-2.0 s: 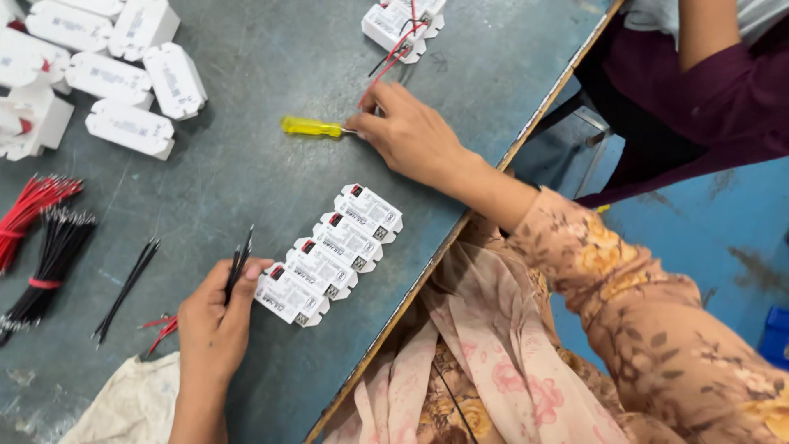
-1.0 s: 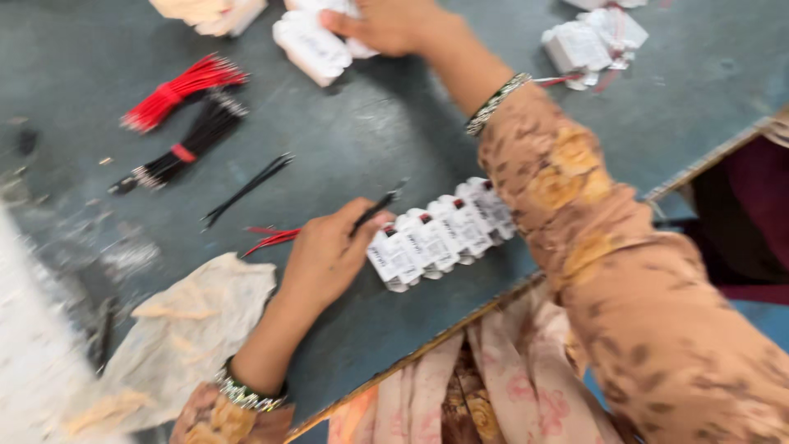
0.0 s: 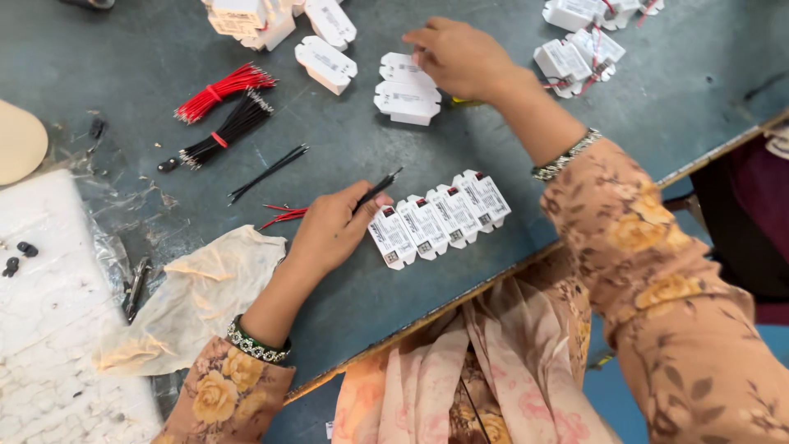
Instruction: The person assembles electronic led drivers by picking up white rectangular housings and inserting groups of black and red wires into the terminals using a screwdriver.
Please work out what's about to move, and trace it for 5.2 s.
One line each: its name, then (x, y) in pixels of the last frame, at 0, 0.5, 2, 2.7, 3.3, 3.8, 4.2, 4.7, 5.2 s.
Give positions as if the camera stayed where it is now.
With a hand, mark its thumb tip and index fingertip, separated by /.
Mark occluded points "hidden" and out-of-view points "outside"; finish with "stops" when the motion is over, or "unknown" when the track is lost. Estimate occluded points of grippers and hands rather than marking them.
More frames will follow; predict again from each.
small bunch of black wires: (376, 190) (380, 197) (361, 207) (355, 210) (367, 209) (367, 210) (350, 210) (398, 249) (366, 185)
white LED driver housing: (392, 238) (392, 238) (392, 238) (392, 238) (392, 238) (392, 238) (392, 238) (381, 233) (355, 165)
white LED driver housing: (423, 227) (423, 227) (423, 227) (423, 227) (423, 227) (423, 227) (423, 227) (417, 232) (399, 178)
white LED driver housing: (452, 216) (452, 216) (452, 216) (452, 216) (452, 216) (452, 216) (452, 216) (446, 219) (431, 167)
white LED driver housing: (482, 200) (482, 200) (482, 200) (482, 200) (482, 200) (482, 200) (482, 200) (474, 203) (462, 160)
white LED driver housing: (408, 102) (502, 54) (537, 180) (532, 169) (508, 197) (508, 197) (508, 197) (499, 189) (492, 151)
white LED driver housing: (406, 70) (451, 69) (559, 136) (582, 138) (582, 138) (553, 165) (542, 185) (528, 176) (517, 152)
left hand: (380, 200)/(382, 199) (382, 210)/(378, 208) (373, 213)/(377, 216) (366, 216)/(370, 218) (377, 215)/(378, 216) (377, 215)/(376, 218) (375, 242)/(367, 229) (397, 271)/(387, 250) (388, 197)/(378, 188)
right hand: (417, 67)/(409, 37) (518, 54)/(450, 40) (523, 198)/(563, 140) (539, 189)/(550, 144) (550, 196)/(564, 170) (542, 187)/(554, 142) (541, 226)/(572, 152) (467, 234)/(473, 186) (497, 106)/(492, 80)

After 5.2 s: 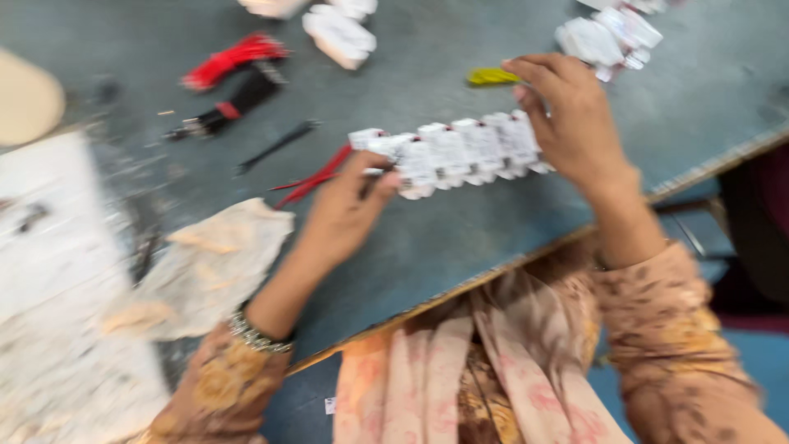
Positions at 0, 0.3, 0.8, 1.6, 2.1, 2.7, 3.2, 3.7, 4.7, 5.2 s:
yellow-handled screwdriver: (499, 76) (483, 71) (614, 143) (696, 137) (555, 178) (582, 197) (638, 219) (445, 182) (478, 192) (531, 202)
small bunch of black wires: (380, 170) (412, 190) (408, 195) (398, 192) (392, 163) (425, 148) (385, 166) (397, 180) (381, 205) (391, 211)
white LED driver housing: (370, 148) (371, 160) (371, 160) (371, 160) (372, 164) (403, 140) (406, 196) stops
white LED driver housing: (413, 164) (407, 167) (407, 167) (407, 167) (409, 174) (439, 158) (427, 156) (429, 157) (446, 193) (446, 193)
white LED driver housing: (446, 154) (440, 162) (440, 162) (440, 162) (443, 168) (473, 158) (460, 156) (464, 157) (470, 159) (471, 163)
white LED driver housing: (480, 149) (474, 157) (474, 157) (474, 157) (477, 163) (506, 160) (488, 156) stops
white LED driver housing: (512, 143) (511, 150) (511, 150) (511, 150) (510, 157) (540, 158) (531, 157) stops
white LED driver housing: (538, 146) (544, 147) (544, 147) (544, 147) (542, 144) (573, 156) (565, 166) stops
left hand: (401, 183)/(392, 174) (415, 200)/(408, 188) (407, 205)/(398, 189) (411, 207)/(401, 196) (411, 203)/(394, 151) (435, 180)/(431, 128) (392, 172)/(383, 166) (393, 187)/(388, 177) (384, 216)/(376, 205) (394, 229)/(384, 223)
right hand: (520, 96)/(516, 68) (484, 76)/(486, 64) (590, 136)/(607, 144) (669, 112)/(646, 139) (525, 167)/(518, 135) (554, 182)/(553, 147) (651, 201)/(606, 210) (428, 179)/(424, 130) (446, 192)/(445, 165) (560, 172)/(533, 225)

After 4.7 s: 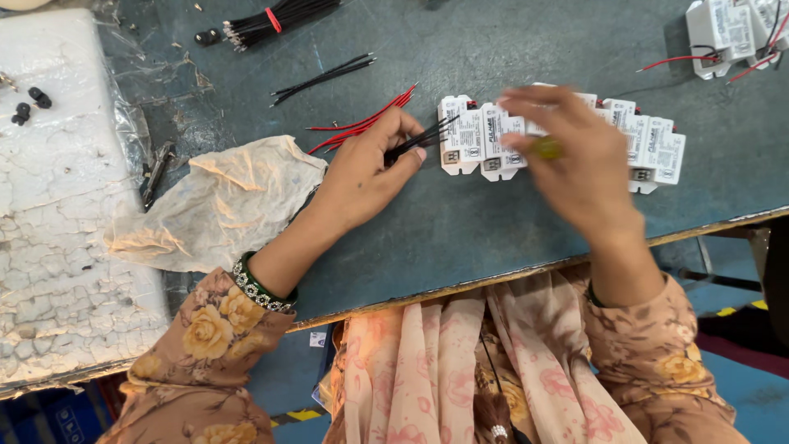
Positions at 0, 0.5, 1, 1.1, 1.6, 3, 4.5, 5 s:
yellow-handled screwdriver: (545, 148) (604, 172) (613, 184) (620, 182) (623, 128) (600, 150) (716, 155) (664, 129)
small bunch of black wires: (419, 139) (428, 149) (420, 148) (422, 150) (425, 155) (439, 151) hidden (455, 156)
white LED driver housing: (540, 105) (526, 112) stops
left hand: (420, 154)/(413, 138) (428, 171)/(416, 162) (421, 156)/(414, 144) (421, 161)/(413, 147) (428, 174)/(416, 163) (437, 171)/(419, 159) (439, 170)/(443, 161) (452, 170)/(446, 151)
right hand: (507, 139)/(512, 107) (656, 144)/(589, 197) (669, 163)/(601, 204) (683, 165)/(609, 202) (682, 101)/(597, 152) (647, 125)/(583, 167) (787, 147)/(685, 160) (720, 101)/(635, 147)

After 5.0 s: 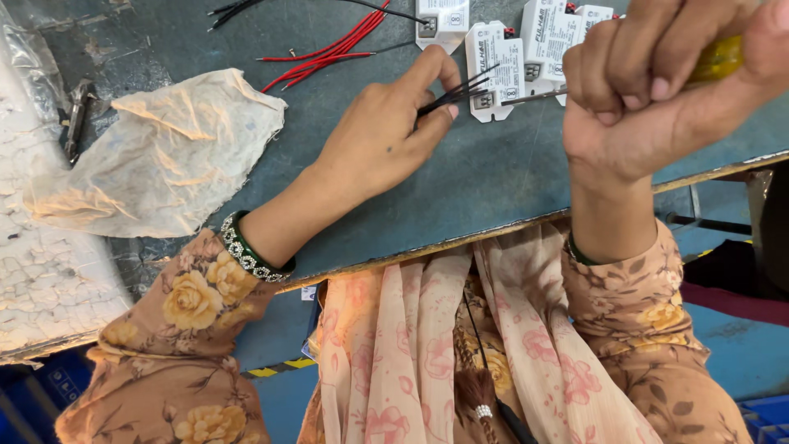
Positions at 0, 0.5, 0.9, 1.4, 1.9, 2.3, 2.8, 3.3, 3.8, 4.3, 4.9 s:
yellow-handled screwdriver: (709, 64) (689, 67) (664, 88) (631, 108) (623, 114) (613, 129) (724, 99) (731, 93) (735, 43) (724, 44) (675, 55)
small bunch of black wires: (454, 94) (456, 99) (465, 100) (469, 99) (467, 104) (468, 111) (458, 93) (413, 109) (485, 54) (487, 51) (503, 54)
left hand: (450, 112)/(443, 87) (452, 114)/(438, 97) (458, 114)/(442, 98) (461, 117)/(444, 99) (461, 118)/(442, 104) (463, 125)/(444, 107) (457, 105)/(440, 95) (462, 85)/(453, 75) (490, 78)/(480, 66) (496, 69)/(487, 57) (501, 69)/(493, 56)
right hand: (784, 28)/(671, 87) outside/(652, 91) (746, 38)/(633, 109) (677, 58)/(618, 129) (661, 69)/(616, 136) (647, 92)/(623, 135) (766, 85)/(671, 126) outside/(694, 103) outside/(694, 63) outside/(685, 69) outside/(663, 74)

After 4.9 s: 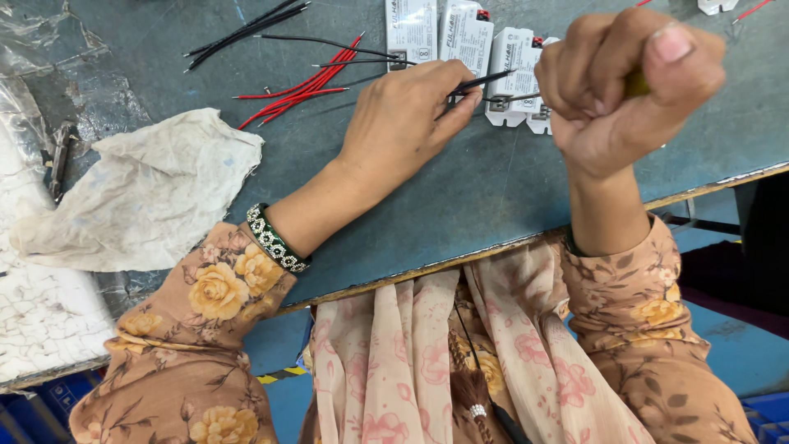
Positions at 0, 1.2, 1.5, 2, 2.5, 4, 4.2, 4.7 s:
yellow-handled screwdriver: (635, 84) outside (759, 85) (714, 99) (710, 98) (662, 109) (673, 105) (701, 124)
small bunch of black wires: (477, 84) (516, 87) (508, 95) (511, 101) (509, 99) (524, 99) (533, 95) (545, 41)
left hand: (476, 98)/(467, 85) (513, 99)/(505, 72) (501, 113)/(499, 86) (508, 109)/(501, 87) (502, 115)/(500, 94) (511, 106)/(503, 92) (517, 104)/(507, 86) (528, 57)/(514, 51)
right hand: (697, 31)/(628, 100) outside/(747, 74) outside/(730, 95) outside/(684, 116) (787, 60)/(678, 117) (709, 66)/(655, 126) (720, 65)/(657, 123) (767, 90)/(680, 134)

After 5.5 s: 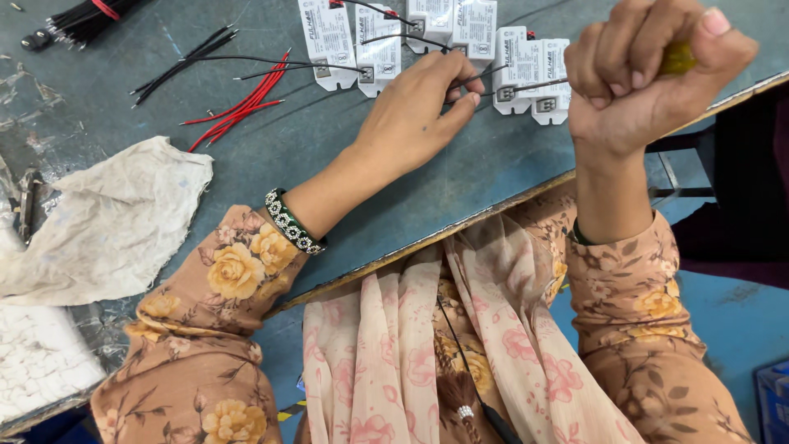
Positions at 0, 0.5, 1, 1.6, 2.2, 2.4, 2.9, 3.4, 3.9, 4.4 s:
yellow-handled screwdriver: (672, 60) (660, 61) (632, 57) hidden hidden hidden hidden (732, 97) (691, 91) (667, 105)
small bunch of black wires: (483, 78) (480, 82) (488, 85) hidden hidden hidden hidden (486, 129) (494, 131) (491, 135)
white LED driver housing: (551, 81) (551, 81) (551, 81) (551, 81) (535, 112) (530, 120) (522, 136) (512, 108) stops
left hand: (475, 101)/(468, 88) (478, 101)/(471, 89) (486, 99)/(474, 88) (592, 101)/(585, 85) (551, 156)/(553, 144) (552, 137)/(558, 120) (492, 119)/(501, 104) (479, 134)/(474, 130) stops
right hand: (725, 17)/(647, 82) (713, 15)/(638, 81) (677, 8)/(616, 79) (438, 1)/(446, 44) (337, 65)/(362, 61) (321, 71)/(344, 55) (428, 85)/(439, 42) outside/(698, 122) outside/(664, 120) (763, 65)/(641, 134)

